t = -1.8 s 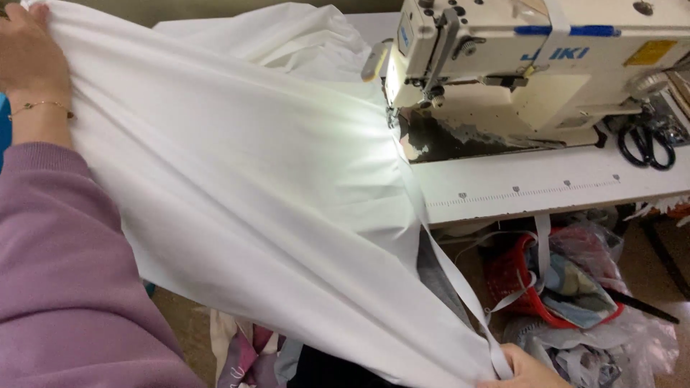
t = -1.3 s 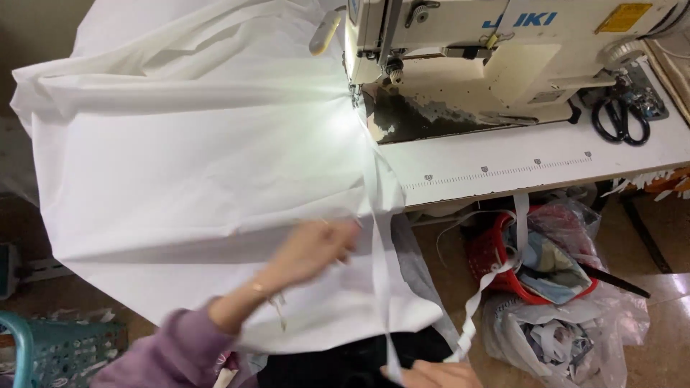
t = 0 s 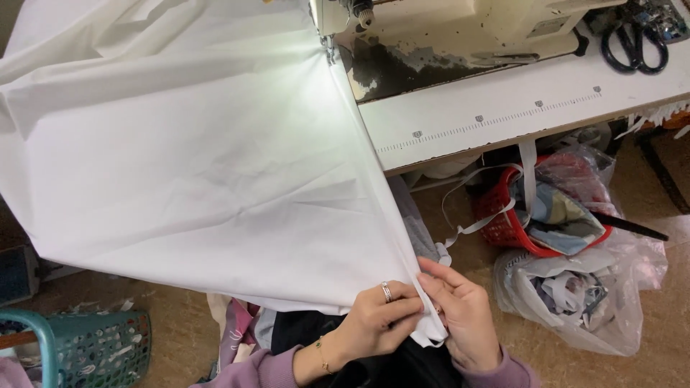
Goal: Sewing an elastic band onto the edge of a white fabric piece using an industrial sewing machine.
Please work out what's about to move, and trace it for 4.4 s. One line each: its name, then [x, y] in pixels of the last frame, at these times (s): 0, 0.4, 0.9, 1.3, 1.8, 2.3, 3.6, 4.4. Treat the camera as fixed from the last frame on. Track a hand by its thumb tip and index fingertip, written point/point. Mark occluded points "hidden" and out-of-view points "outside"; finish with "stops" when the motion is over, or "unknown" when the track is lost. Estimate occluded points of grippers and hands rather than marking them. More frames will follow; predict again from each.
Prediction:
large white fabric piece: [216, 162] [215, 185] [210, 153] [217, 166] [222, 153] [217, 152] [166, 11] outside
white elastic band: [404, 253] [422, 270] [426, 245] [418, 261] [401, 211] [403, 206] [348, 126] [332, 80]
left hand: [416, 311]/[422, 311] outside [358, 136]/[358, 128] [390, 261]/[415, 256] [427, 267]/[429, 272] [454, 285]/[440, 281] outside outside
right hand: [423, 278]/[420, 264] [426, 290]/[425, 298] [451, 305]/[449, 290] [437, 307]/[429, 287] [431, 297]/[438, 285] [453, 253]/[442, 224] [360, 175]/[352, 177] [352, 88]/[326, 85]

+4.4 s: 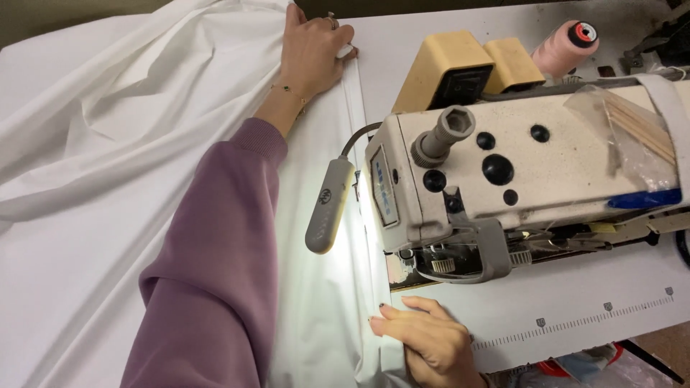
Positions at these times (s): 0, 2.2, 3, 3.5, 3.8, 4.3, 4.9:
large white fabric piece: [162, 183] [204, 315] outside outside outside outside outside
white elastic band: [377, 286] hidden outside outside outside outside outside
left hand: [353, 47]/[338, 47] outside outside outside outside outside outside

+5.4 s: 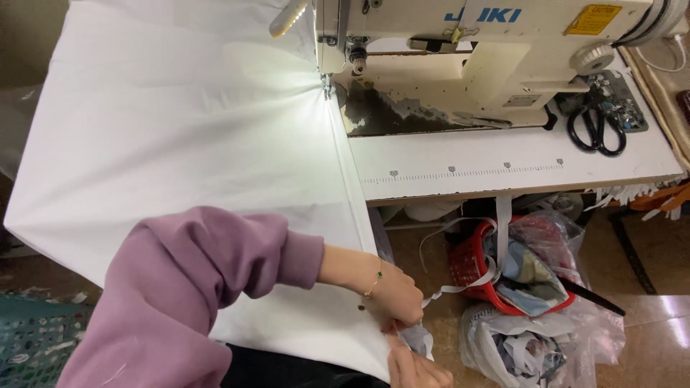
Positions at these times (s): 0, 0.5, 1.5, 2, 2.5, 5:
large white fabric piece: [199, 172] [204, 173] [177, 120] [181, 77] [186, 38] [176, 143]
white elastic band: [367, 237] [376, 252] [354, 211] [343, 177] [330, 137] [381, 251]
left hand: [389, 328]/[388, 321] [398, 320]/[395, 325] [318, 77]/[308, 65] [314, 35]/[317, 34] outside outside

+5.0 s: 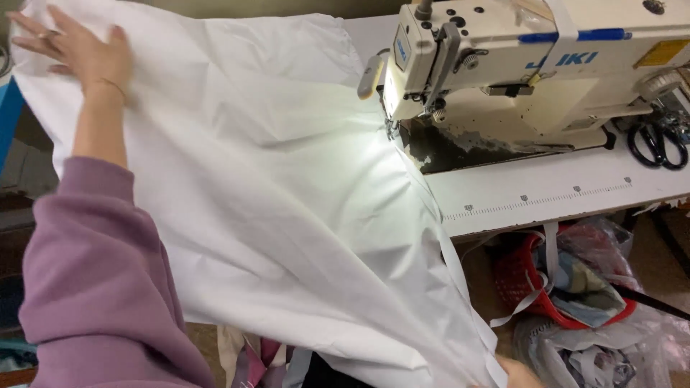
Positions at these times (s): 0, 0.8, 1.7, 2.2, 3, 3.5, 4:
large white fabric piece: [270, 194] [284, 199] [296, 219] [302, 226] [304, 227] [306, 230] [306, 205]
white elastic band: [458, 275] [423, 257] [416, 261] [454, 289] [476, 301] [490, 301] [483, 288]
left hand: [110, 26]/outside [438, 271]/[427, 274] [414, 279]/[412, 277] [465, 323]/[460, 310] outside [433, 184]/[436, 180] [439, 278]/[473, 274]
right hand: [468, 378]/[482, 348] [450, 280]/[452, 286] [477, 304]/[477, 310] [479, 313]/[482, 317] [482, 318]/[474, 320] [504, 335]/[491, 333] [504, 339]/[505, 322]

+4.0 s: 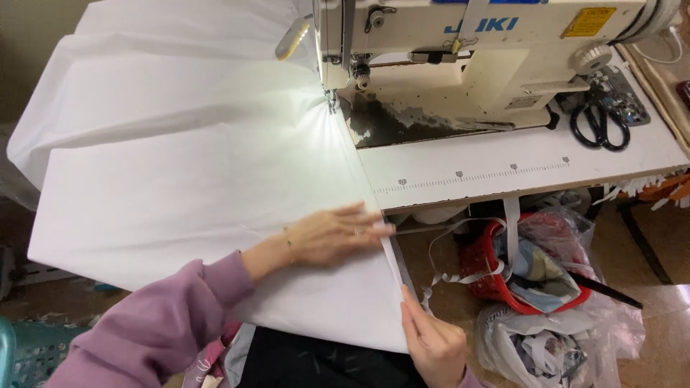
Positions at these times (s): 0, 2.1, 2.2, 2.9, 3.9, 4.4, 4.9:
large white fabric piece: [210, 167] [200, 97] [200, 74] [200, 49] [215, 86] [232, 173] [204, 168]
white elastic band: [392, 259] hidden [337, 154] [330, 121] [339, 154] [364, 208] [388, 258]
left hand: [353, 248]/[385, 245] [323, 68]/[320, 59] [326, 61]/[320, 49] [329, 7]/[316, 5] [231, 89]/[205, 46] outside outside

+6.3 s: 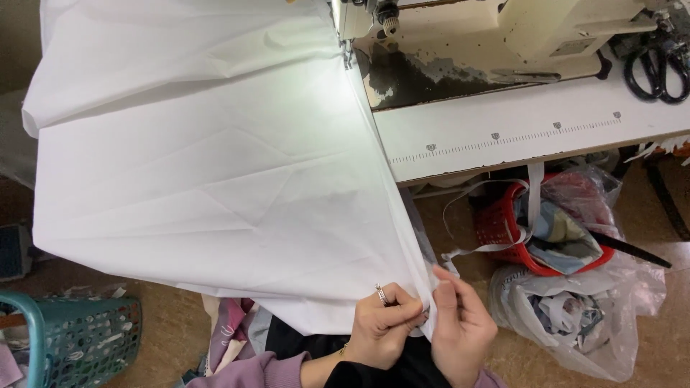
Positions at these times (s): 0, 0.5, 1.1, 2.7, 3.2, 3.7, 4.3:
large white fabric piece: [221, 167] [221, 178] [228, 169] [211, 137] [195, 82] [190, 12] outside
white elastic band: [412, 253] [418, 261] [431, 249] [411, 185] [385, 174] [354, 104] [346, 71]
left hand: [421, 311]/[422, 318] outside [380, 160]/[384, 150] [377, 138]/[380, 115] [326, 20]/[326, 11] outside outside
right hand: [441, 283]/[433, 272] [424, 288]/[412, 294] [454, 314]/[457, 295] [436, 238]/[419, 238] [407, 257]/[398, 252] [362, 155]/[349, 164] [350, 76]/[338, 88]

